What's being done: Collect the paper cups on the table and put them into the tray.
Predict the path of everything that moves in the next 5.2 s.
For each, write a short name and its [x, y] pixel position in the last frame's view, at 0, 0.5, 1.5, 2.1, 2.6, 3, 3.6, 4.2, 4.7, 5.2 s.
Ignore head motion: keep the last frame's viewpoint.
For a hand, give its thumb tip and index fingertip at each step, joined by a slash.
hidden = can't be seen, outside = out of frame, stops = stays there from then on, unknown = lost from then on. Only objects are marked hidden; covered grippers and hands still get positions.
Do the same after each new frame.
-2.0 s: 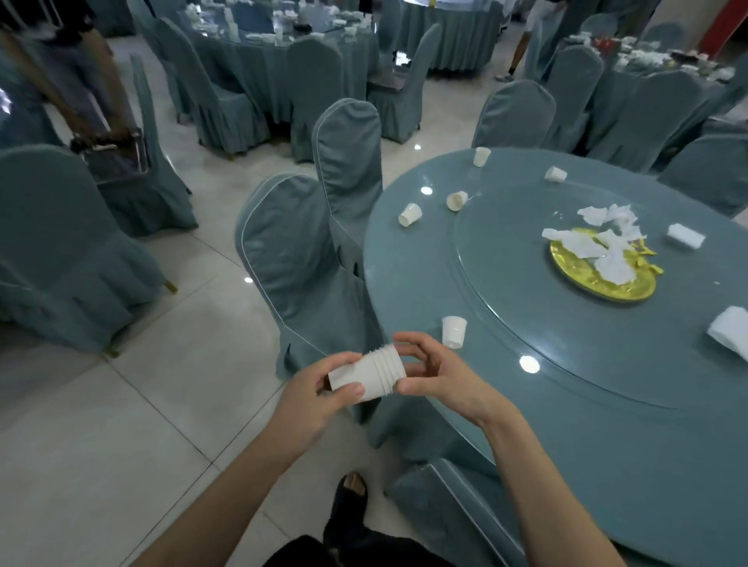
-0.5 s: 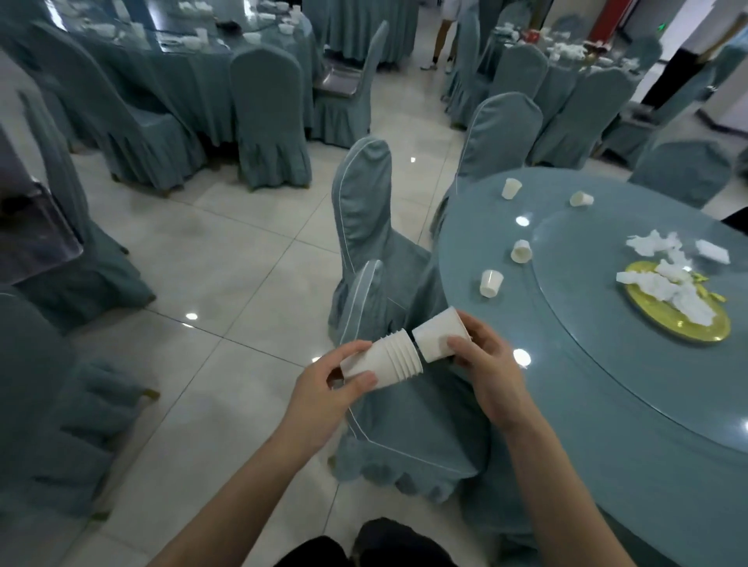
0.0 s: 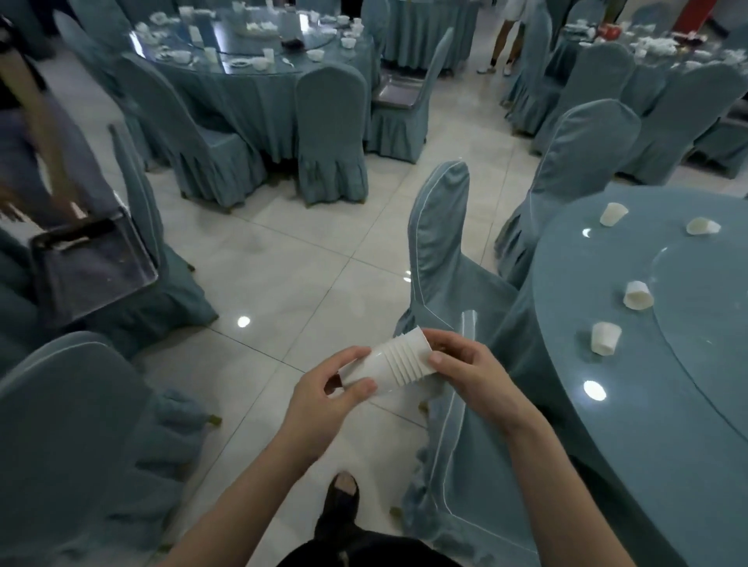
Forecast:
stack of white paper cups: [385, 365] [370, 237] [482, 175] [523, 189] [504, 145] [461, 106] [463, 79] [521, 75] [579, 96] [612, 109]
white paper cup: [605, 339] [605, 339] [605, 339] [594, 330] [546, 203] [480, 118] hidden hidden hidden hidden
left hand: [372, 381]/[369, 350] [361, 248]/[361, 228] [469, 179]/[482, 168] [509, 190]/[522, 183] [495, 143]/[505, 145] [448, 108]/[459, 100] [453, 77]/[463, 78] [512, 76]/[520, 74] [570, 97]/[581, 95] [604, 106]/[615, 111]
right hand: [426, 355]/[417, 333] [394, 233]/[391, 223] [549, 279]/[556, 281] [588, 321]/[612, 325] [540, 191]/[565, 196] [470, 108]/[487, 110] [469, 78]/[481, 81] [544, 95]/[544, 95] [576, 144]/[581, 149] [587, 175]/[590, 181]

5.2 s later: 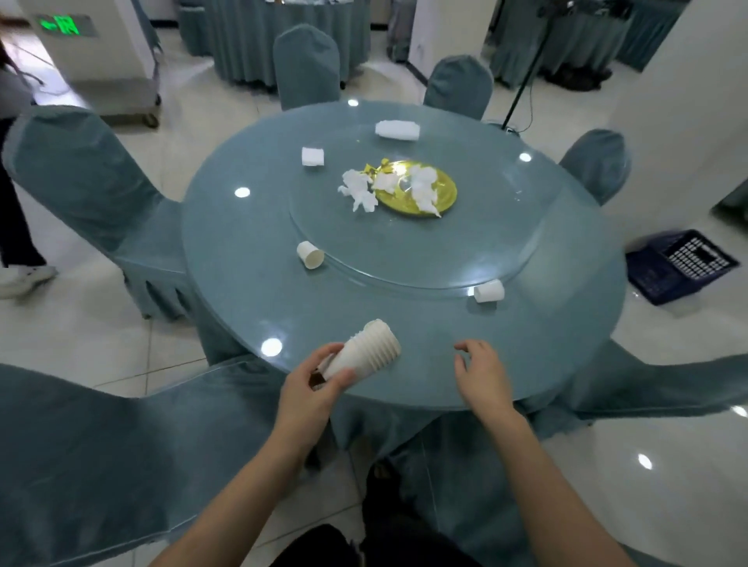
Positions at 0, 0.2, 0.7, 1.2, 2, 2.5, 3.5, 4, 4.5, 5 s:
stack of white paper cups: [361, 353] [383, 309] [424, 267] [409, 260] [392, 247] [373, 248] [307, 262] [278, 276] [269, 271] [248, 254]
white paper cup: [489, 291] [489, 291] [488, 290] [470, 298] [416, 247] hidden hidden hidden hidden hidden
white paper cup: [377, 335] [377, 335] [377, 335] [377, 335] [377, 335] [377, 335] [369, 311] [326, 256] hidden hidden
left hand: [353, 374]/[348, 350] [378, 324]/[374, 306] [418, 278]/[415, 263] [402, 269]/[399, 255] [382, 256]/[378, 241] [361, 252]/[360, 242] [296, 274]/[293, 256] [268, 289]/[263, 270] [252, 279]/[252, 264] [236, 269]/[231, 255]
right hand: [460, 357]/[459, 350] [473, 327]/[472, 324] [508, 285]/[507, 287] [484, 297]/[480, 300] [428, 240]/[430, 238] [408, 242]/[409, 234] [360, 315]/[372, 298] [330, 248]/[328, 243] [297, 262]/[290, 242] [306, 249]/[312, 249]

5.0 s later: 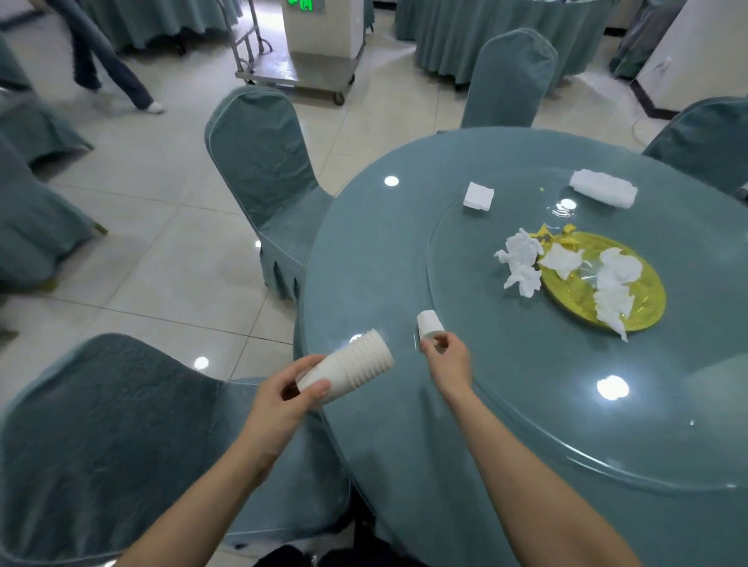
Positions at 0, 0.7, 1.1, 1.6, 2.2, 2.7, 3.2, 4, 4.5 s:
stack of white paper cups: [347, 367] [309, 376] [207, 409] outside outside outside outside [164, 7] outside
white paper cup: [430, 326] [398, 332] [312, 331] outside hidden hidden hidden hidden hidden
left hand: [326, 384]/[327, 360] [292, 398]/[290, 372] [185, 441]/[180, 413] outside outside outside outside [147, 6]/outside outside
right hand: [422, 340]/[429, 340] [397, 343]/[407, 332] [304, 347]/[312, 332] outside outside outside [14, 109]/[29, 105] [208, 35]/[216, 35] [280, 14]/[290, 13]

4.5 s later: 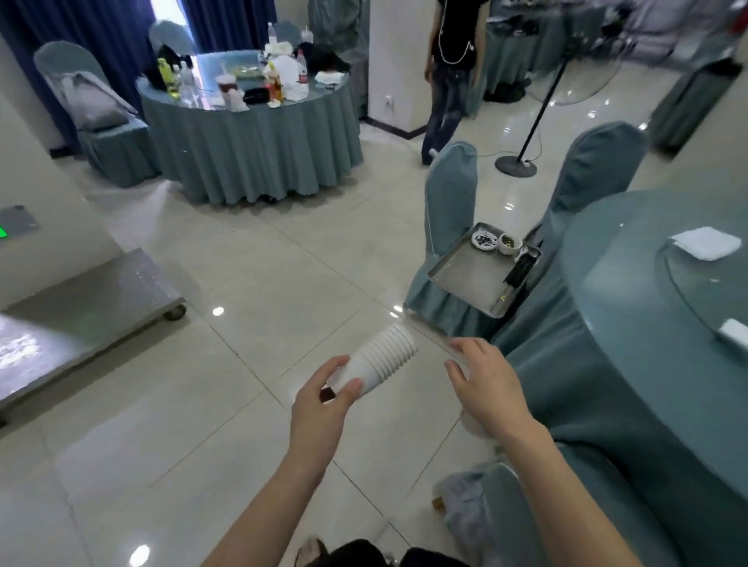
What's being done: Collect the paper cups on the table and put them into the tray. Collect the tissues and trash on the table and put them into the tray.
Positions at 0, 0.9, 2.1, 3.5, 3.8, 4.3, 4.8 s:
stack of white paper cups: [373, 361] [467, 209] [501, 247] hidden [515, 263] stops
left hand: [361, 380]/[352, 357] [458, 210]/[458, 200] [498, 246]/[495, 244] [542, 196]/[546, 196] [587, 192]/[593, 194] [665, 248]/[671, 252] [687, 274]/[690, 278]
right hand: [449, 359]/[451, 340] [511, 224]/[513, 222] [524, 242]/[525, 243] [559, 208]/[562, 211] [611, 215]/[616, 219] [702, 276]/[707, 281] [734, 300]/[736, 304]

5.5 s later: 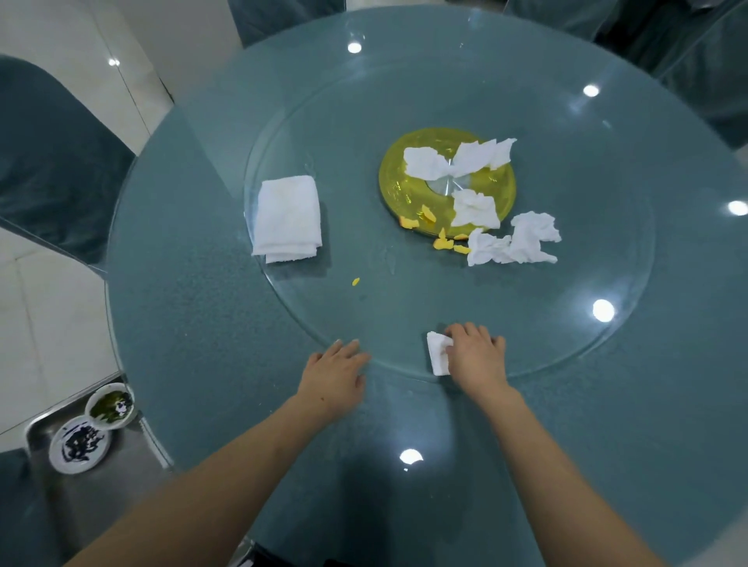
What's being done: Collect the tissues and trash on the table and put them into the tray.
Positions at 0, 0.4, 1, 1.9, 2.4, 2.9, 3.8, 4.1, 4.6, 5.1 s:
small folded white napkin: [445, 353] [428, 367] [219, 424] [83, 526] [104, 496] [104, 492] [127, 459] [134, 453] [141, 451] [134, 454]
left hand: [359, 374]/[368, 353] [346, 390]/[358, 370] [141, 496]/[166, 456] outside [53, 558]/[62, 540] [71, 536]/[78, 515] [126, 496]/[130, 469] [131, 487]/[135, 456] [144, 485]/[148, 452] [131, 485]/[134, 455]
right hand: [460, 349]/[449, 332] [439, 361]/[437, 359] [211, 427]/[204, 413] [73, 518]/[66, 522] [93, 489]/[89, 487] [100, 487]/[97, 476] [135, 448]/[128, 442] [141, 433]/[133, 429] [144, 434]/[143, 419] [139, 435]/[138, 422]

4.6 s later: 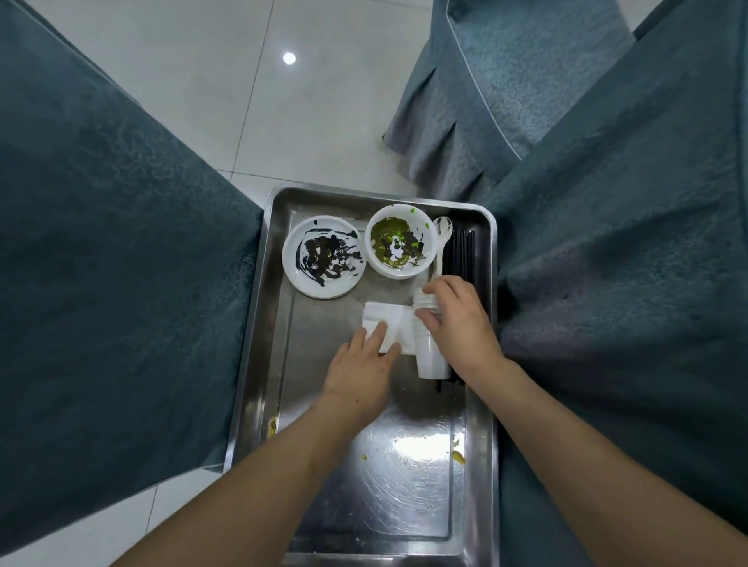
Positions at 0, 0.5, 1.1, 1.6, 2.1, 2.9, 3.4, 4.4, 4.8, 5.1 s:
stack of white paper cups: [431, 337] [432, 340] [432, 319] [432, 319] [432, 319] [432, 319] [432, 319] hidden hidden hidden
small white plate with dark sauce: [324, 257] [324, 257] [330, 258] [328, 258] [302, 259] hidden outside outside outside outside
left hand: [378, 378]/[397, 336] [373, 371]/[389, 330] [291, 340]/[302, 325] [285, 335]/[297, 319] [225, 297]/[212, 267] unknown
right hand: [421, 313]/[428, 291] [421, 312]/[427, 293] [344, 312]/[342, 303] [344, 307]/[343, 304] [331, 313]/[336, 322] unknown

